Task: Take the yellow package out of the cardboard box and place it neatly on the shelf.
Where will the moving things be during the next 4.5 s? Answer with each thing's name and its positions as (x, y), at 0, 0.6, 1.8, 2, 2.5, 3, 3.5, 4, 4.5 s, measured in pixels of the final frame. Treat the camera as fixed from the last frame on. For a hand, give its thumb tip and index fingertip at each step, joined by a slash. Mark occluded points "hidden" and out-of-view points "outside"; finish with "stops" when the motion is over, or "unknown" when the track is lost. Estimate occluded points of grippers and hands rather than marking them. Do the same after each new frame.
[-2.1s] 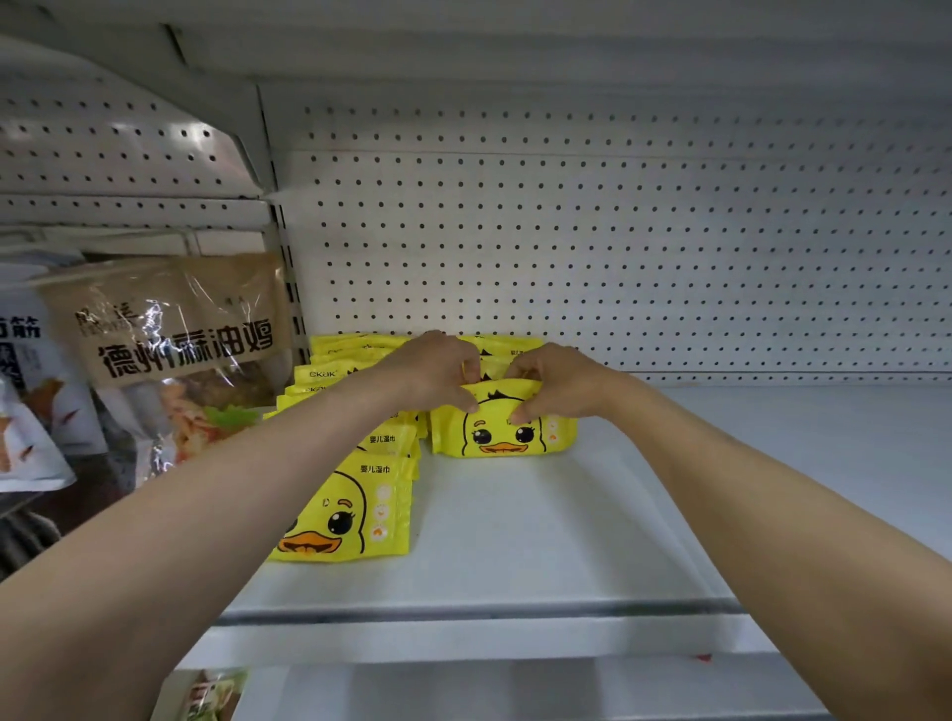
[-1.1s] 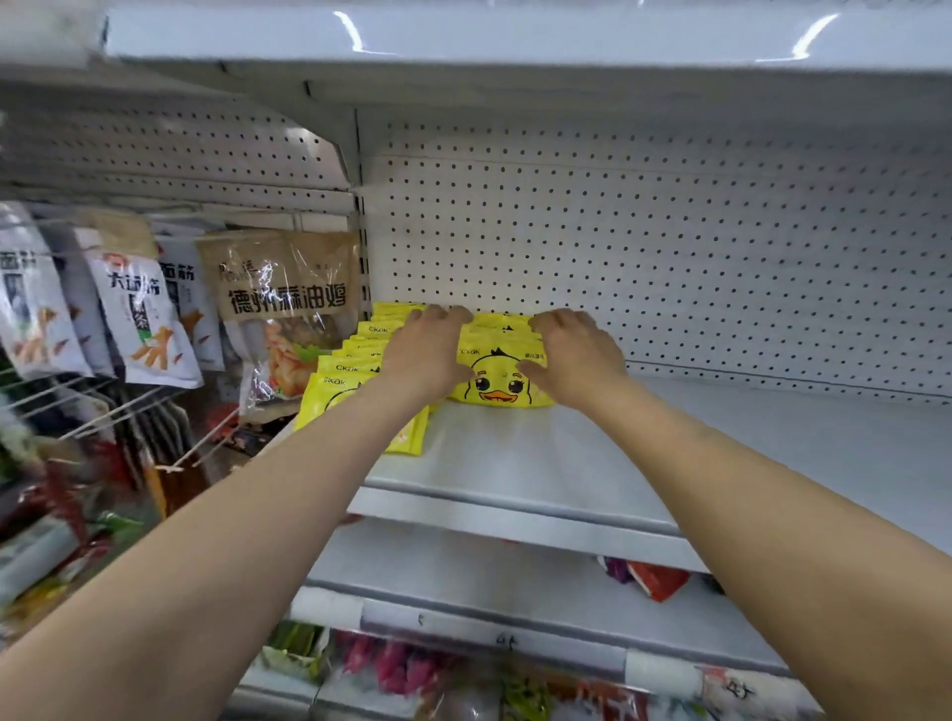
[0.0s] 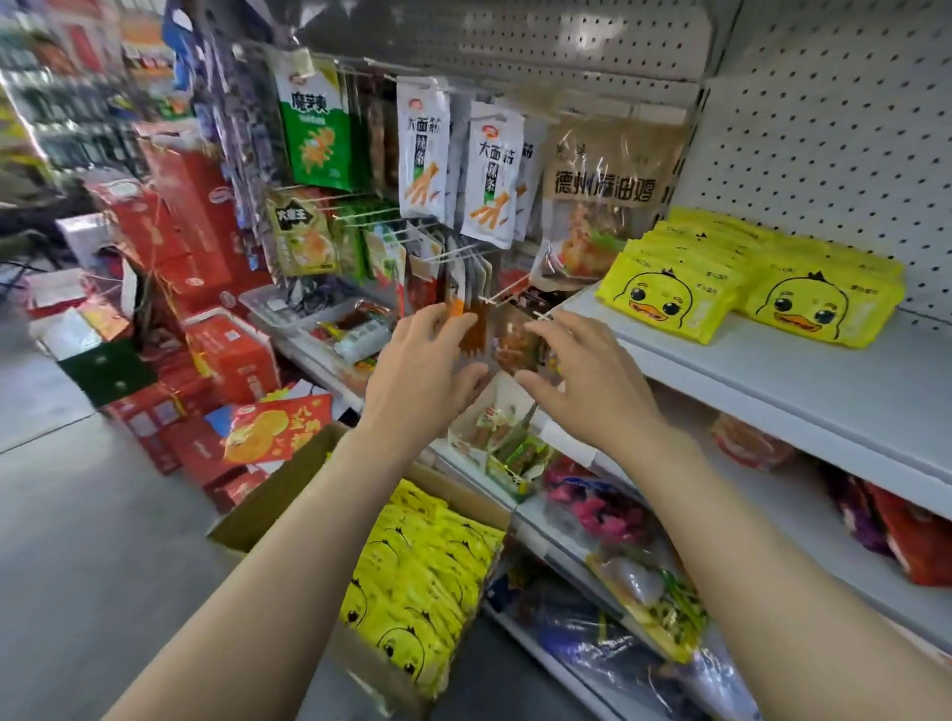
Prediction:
yellow duck wipes pack: hidden hidden (357, 480) (352, 484) (348, 483) (363, 469) (463, 437) (680, 429) (812, 357)
yellow duck wipes pack: hidden hidden (394, 504) (391, 508) (401, 485) (427, 465) (538, 434) (848, 412) outside
left hand: (481, 365)/(468, 316) (358, 338)/(362, 309) (355, 488)/(357, 466) (347, 488)/(351, 476) (345, 468)/(340, 474) (367, 459)/(366, 463) (466, 441)/(471, 431) (694, 431)/(682, 419) (859, 356)/(837, 302)
right hand: (518, 370)/(531, 322) (375, 336)/(393, 309) (399, 502)/(417, 494) (399, 498)/(406, 499) (413, 469)/(415, 482) (417, 459)/(430, 467) (534, 440)/(542, 430) (847, 424)/(848, 405) outside

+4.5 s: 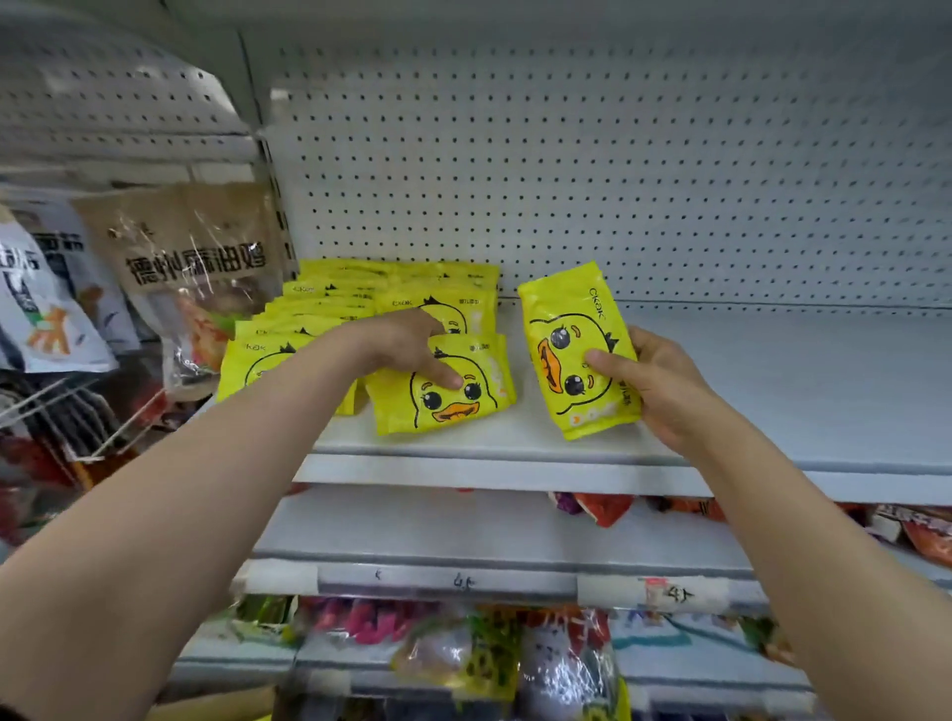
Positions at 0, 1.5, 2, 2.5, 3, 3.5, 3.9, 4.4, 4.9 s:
yellow duck wipes pack: (580, 351) (431, 353) (432, 350) (421, 346) stops
left hand: (469, 376)/(446, 323) (418, 358)/(415, 313) (415, 352)/(399, 298) (322, 392)/(282, 349) outside outside outside outside outside
right hand: (586, 360)/(582, 343) (431, 348)/(430, 311) (446, 347)/(455, 297) (393, 358)/(398, 315) (108, 505)/(126, 428) outside outside outside outside

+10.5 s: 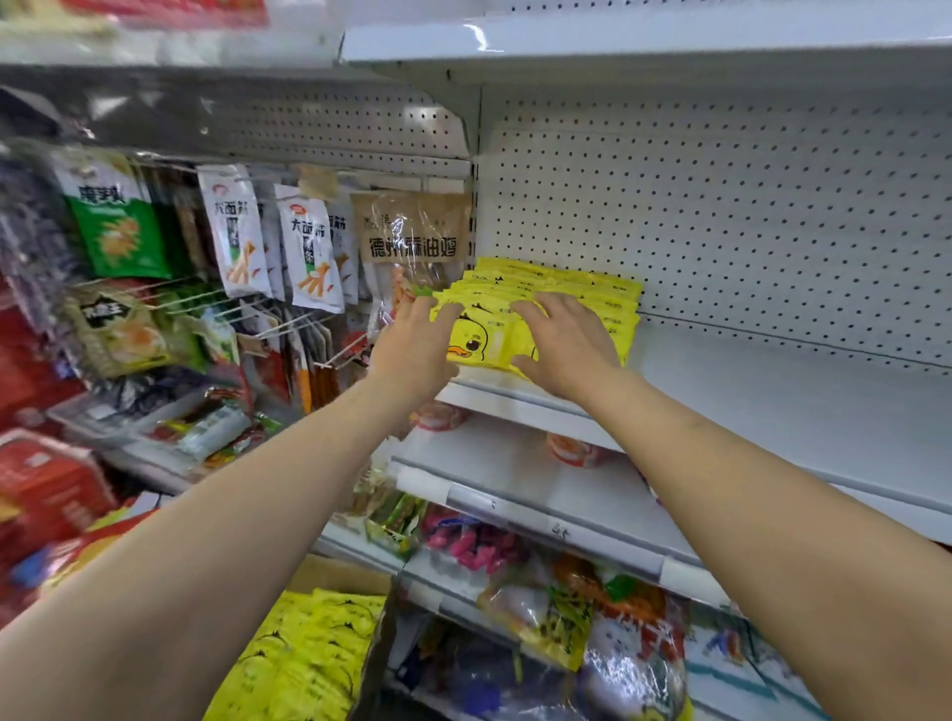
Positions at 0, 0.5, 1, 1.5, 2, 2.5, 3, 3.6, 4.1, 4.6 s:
yellow duck wipes pack: hidden hidden hidden hidden (204, 716) outside (214, 689) (231, 593) (291, 490) (519, 397)
yellow duck wipes pack: hidden hidden hidden hidden hidden outside outside (288, 642) (379, 503) (638, 385)
left hand: (455, 367)/(456, 303) (287, 384)/(265, 340) (178, 444)/(168, 411) (224, 613)/(227, 585) outside (201, 720)/(197, 711) (199, 680)/(190, 681) (212, 598)/(234, 596) (276, 491)/(317, 486) (521, 405)/(533, 385)
right hand: (514, 354)/(518, 299) (332, 382)/(339, 333) (218, 445)/(231, 406) (263, 614)/(288, 600) (276, 720)/(295, 720) (283, 719)/outside outside (293, 602)/(311, 625) (375, 508)/(383, 494) (637, 390)/(643, 379)

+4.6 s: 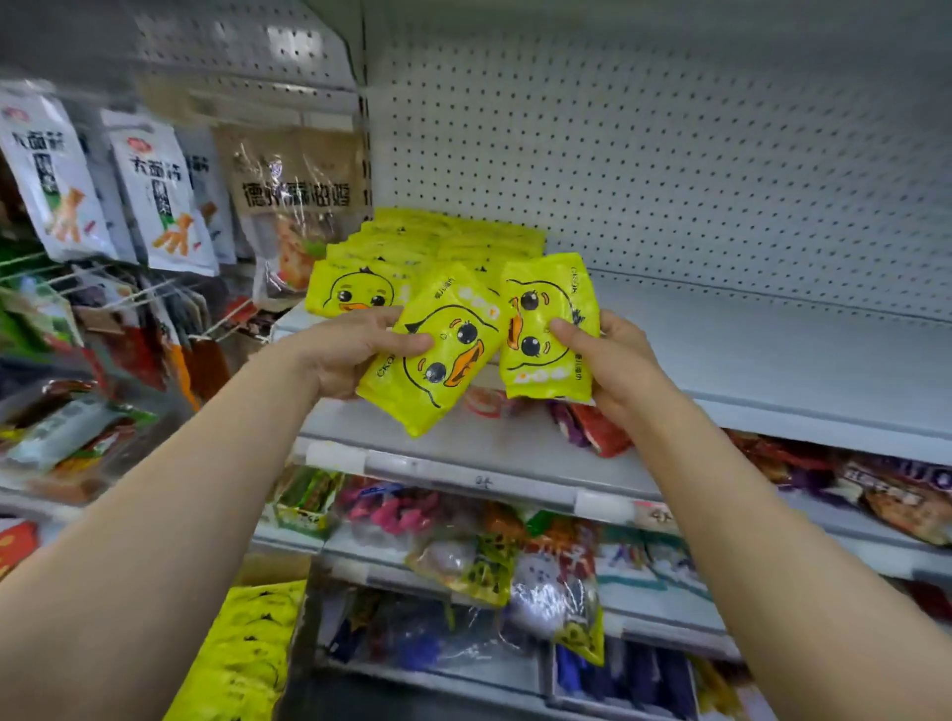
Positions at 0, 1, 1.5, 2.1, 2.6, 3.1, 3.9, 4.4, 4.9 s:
yellow duck wipes pack: (433, 348) (593, 267) (583, 267) (578, 263) (581, 260) (552, 257) hidden hidden hidden
yellow duck wipes pack: (549, 327) (711, 226) (700, 230) (687, 230) (681, 235) (609, 262) (580, 262) (590, 260) (590, 260)
left hand: (436, 353)/(446, 336) (603, 265)/(596, 249) (589, 263)/(589, 245) (583, 259)/(581, 228) (590, 252)/(586, 223) (597, 257)/(600, 235) (562, 269)/(559, 232) (571, 241)/(561, 196) (496, 300)/(463, 257)
right hand: (549, 332)/(553, 321) (707, 230)/(714, 223) (697, 232)/(704, 228) (686, 230)/(691, 225) (680, 236)/(686, 230) (605, 261)/(608, 240) (587, 273)/(604, 239) (604, 224)/(623, 204) (539, 283)/(542, 249)

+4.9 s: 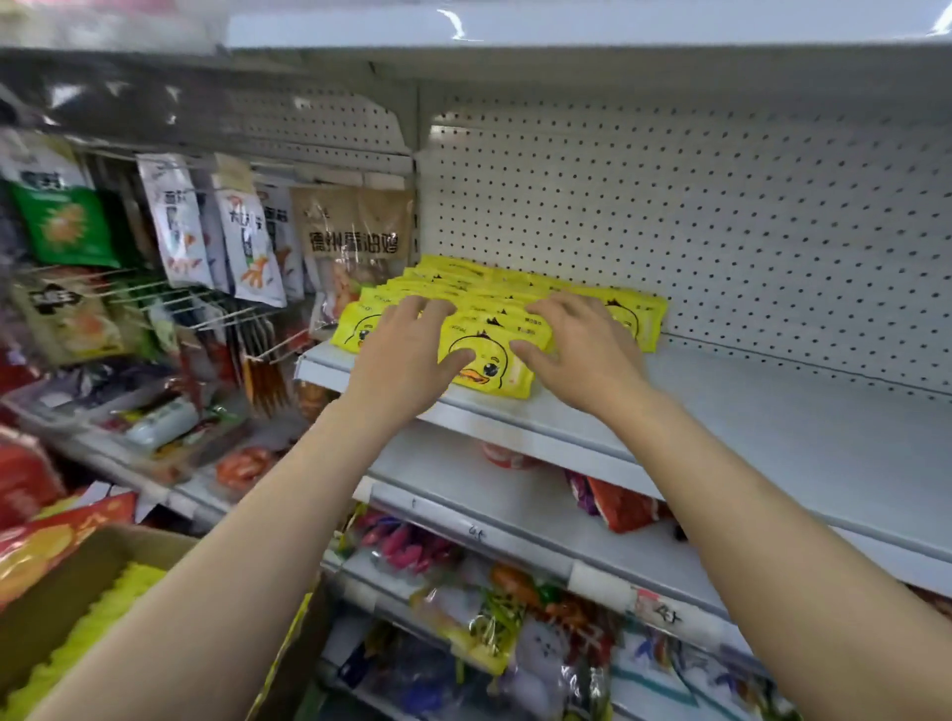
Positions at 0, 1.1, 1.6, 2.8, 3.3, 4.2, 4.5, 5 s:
yellow duck wipes pack: hidden hidden hidden (141, 707) (150, 637) (342, 506) (491, 475) (611, 380)
yellow duck wipes pack: hidden hidden hidden (227, 663) (236, 583) (420, 401) (589, 366) (742, 330)
left hand: (470, 354)/(446, 310) (113, 407)/(112, 379) (170, 554)/(175, 534) (162, 683)/(145, 688) (151, 598)/(160, 597) (326, 515)/(358, 512) (481, 478)/(491, 470) (618, 385)/(615, 354)
right hand: (514, 342)/(530, 307) (135, 393)/(159, 365) (195, 554)/(214, 543) (229, 646)/(244, 661) (234, 570)/(242, 575) (419, 392)/(425, 386) (592, 359)/(594, 355) (749, 320)/(744, 321)

